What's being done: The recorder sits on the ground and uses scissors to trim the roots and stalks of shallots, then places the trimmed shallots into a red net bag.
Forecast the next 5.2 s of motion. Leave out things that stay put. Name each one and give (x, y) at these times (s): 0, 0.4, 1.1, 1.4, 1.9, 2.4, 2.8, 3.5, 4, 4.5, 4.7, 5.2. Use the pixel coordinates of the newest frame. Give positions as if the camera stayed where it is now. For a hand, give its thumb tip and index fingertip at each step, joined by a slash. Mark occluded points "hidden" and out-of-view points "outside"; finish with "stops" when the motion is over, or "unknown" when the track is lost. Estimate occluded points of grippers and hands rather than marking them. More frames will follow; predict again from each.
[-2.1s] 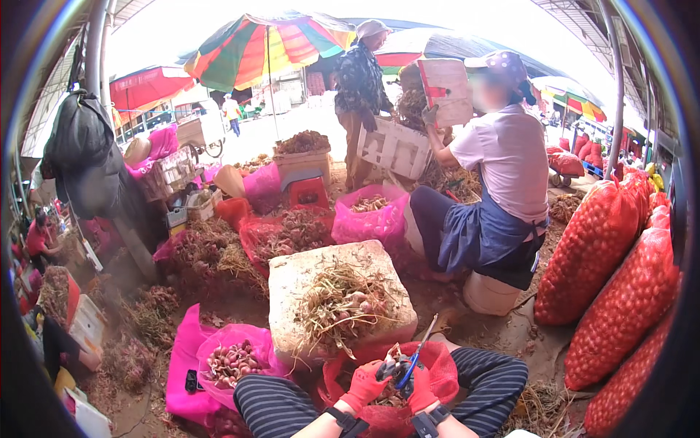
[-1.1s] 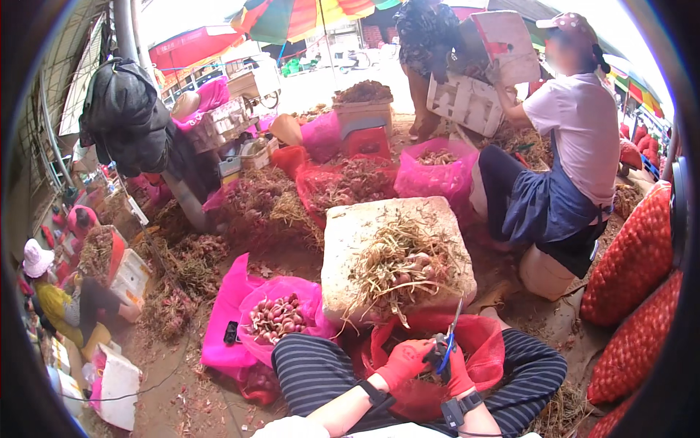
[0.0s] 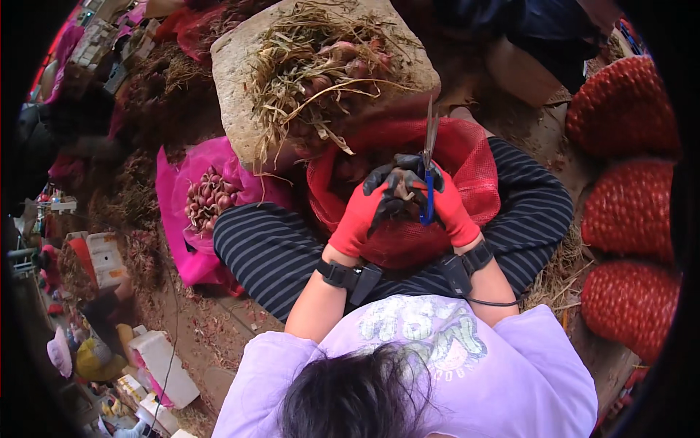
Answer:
blue-handled scissors: (428, 164) (442, 162) (437, 167) (399, 180) (406, 168) (430, 159) (444, 152) (434, 206) stops
small cluster of shallots: (400, 186) (388, 171) (379, 181) (388, 197) (393, 188) (397, 192) (399, 189) (391, 178) (385, 181) (383, 181) (381, 183) (369, 178)
left hand: (394, 188)/(398, 178) (388, 178)/(387, 161) (366, 176)/(381, 176) (391, 201)/(394, 193) (393, 189)/(397, 183) (394, 198)/(391, 168) (397, 200)/(394, 184) (385, 185)/(389, 170) (389, 194)/(382, 163) (390, 198)/(376, 162) (388, 200)/(374, 166) (382, 194)/(361, 156)
right hand: (411, 180)/(409, 163) (420, 182)/(422, 164) (419, 186)/(419, 174) (404, 188)/(412, 173) (410, 191)/(416, 166) (416, 186)/(414, 171) (427, 176)/(425, 166) (429, 232)/(447, 211) (425, 229)/(434, 218) (428, 235)/(447, 215) stops

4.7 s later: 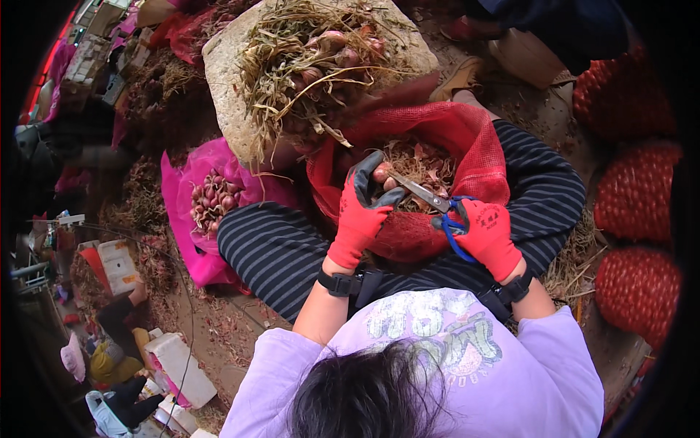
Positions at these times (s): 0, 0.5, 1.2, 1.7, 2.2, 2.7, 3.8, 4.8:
blue-handled scissors: (440, 203) (440, 202) (450, 196) (427, 162) (427, 163) (425, 178) (428, 214) (446, 200)
small cluster of shallots: (385, 175) (372, 171) (387, 177) (394, 190) (395, 191) (363, 190) (375, 195) (387, 181)
left hand: (393, 193)/(377, 158) (386, 186)/(363, 149) (390, 184)/(386, 155) (390, 181)/(406, 190) (388, 176)/(399, 175) (361, 187)/(351, 165) (354, 175)/(386, 175) (364, 165)/(389, 168)
right hand: (440, 225)/(458, 207) (438, 226)/(455, 204) (444, 218)/(451, 201) (408, 188)/(407, 173) (415, 192)/(414, 173) (422, 205)/(434, 185) (427, 237)/(444, 217) (439, 223)/(438, 219)

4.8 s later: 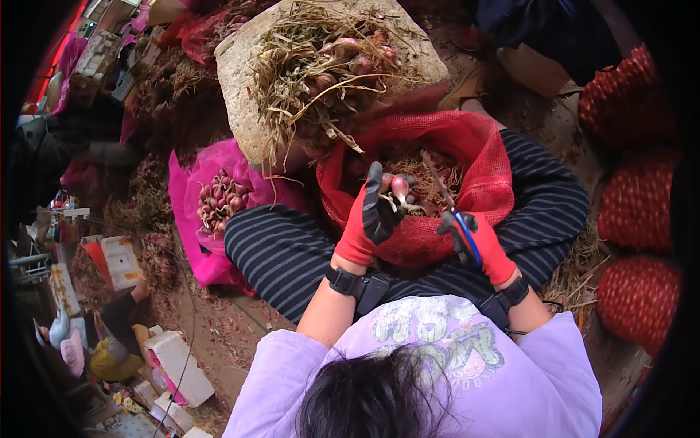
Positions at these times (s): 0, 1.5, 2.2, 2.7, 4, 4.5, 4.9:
blue-handled scissors: (452, 207) (460, 166) (441, 195) (444, 203) (448, 183) (451, 159) (456, 164)
small cluster of shallots: (395, 187) (404, 187) (373, 179) (384, 183) (413, 196) (408, 186) (404, 175)
left hand: (372, 170)/(396, 174) (387, 184)/(405, 173) (349, 163)/(377, 154) (359, 166)/(387, 158) (397, 180)/(417, 179) (394, 181)/(393, 156) (404, 184)/(390, 153)
right hand: (444, 229)/(443, 226) (448, 190)/(452, 175) (441, 219)/(458, 196) (440, 227)/(464, 210) (431, 203)/(437, 171) (440, 179)/(446, 161) (431, 184)/(437, 164)

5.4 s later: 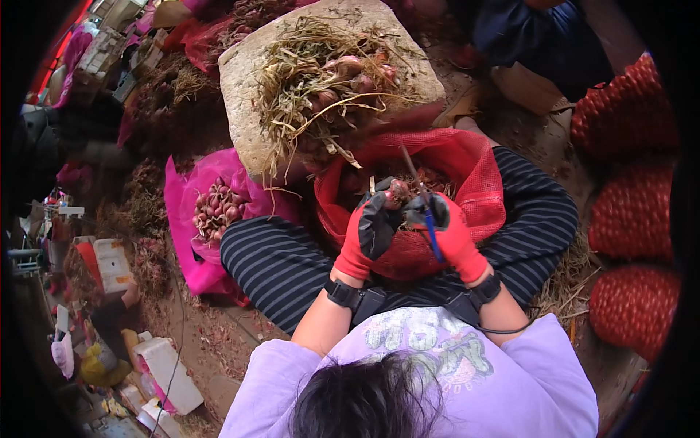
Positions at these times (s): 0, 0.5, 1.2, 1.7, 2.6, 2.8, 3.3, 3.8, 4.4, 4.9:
blue-handled scissors: (424, 198) (444, 208) (423, 205) (437, 199) (429, 200) (451, 198) (413, 214) (434, 185) (451, 182) (468, 175)
small cluster of shallots: (396, 194) (383, 199) (403, 216) (400, 214) (403, 209) (400, 208) (395, 208) (399, 196) (375, 191) (200, 207)
left hand: (379, 193)/(394, 180) (358, 186)/(384, 179) (389, 194)/(403, 210) (391, 200)/(394, 218) (402, 204)/(409, 209) (400, 207)/(404, 204) (397, 210)/(400, 195) (403, 203)/(398, 185) (364, 190)/(373, 190) (191, 220)/(199, 206)
right hand: (410, 222)/(417, 205) (453, 226)/(465, 206) (417, 225)/(424, 200) (423, 217)/(423, 198) (421, 218)/(422, 197) (424, 225)/(426, 206) (419, 215)/(424, 201) (412, 201)/(420, 188) (428, 199)/(429, 189) (462, 181)/(448, 186)

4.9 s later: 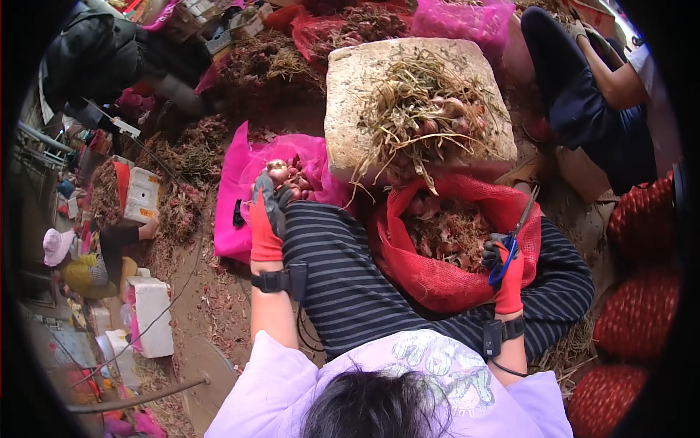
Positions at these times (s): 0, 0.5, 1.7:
blue-handled scissors: (514, 234) (512, 238) (578, 216)
left hand: (266, 180)/(277, 172) (310, 202)/(325, 164) (159, 247)/(168, 206)
right hand: (508, 238)/(495, 239) (500, 245)/(494, 241) (554, 229)/(553, 202)

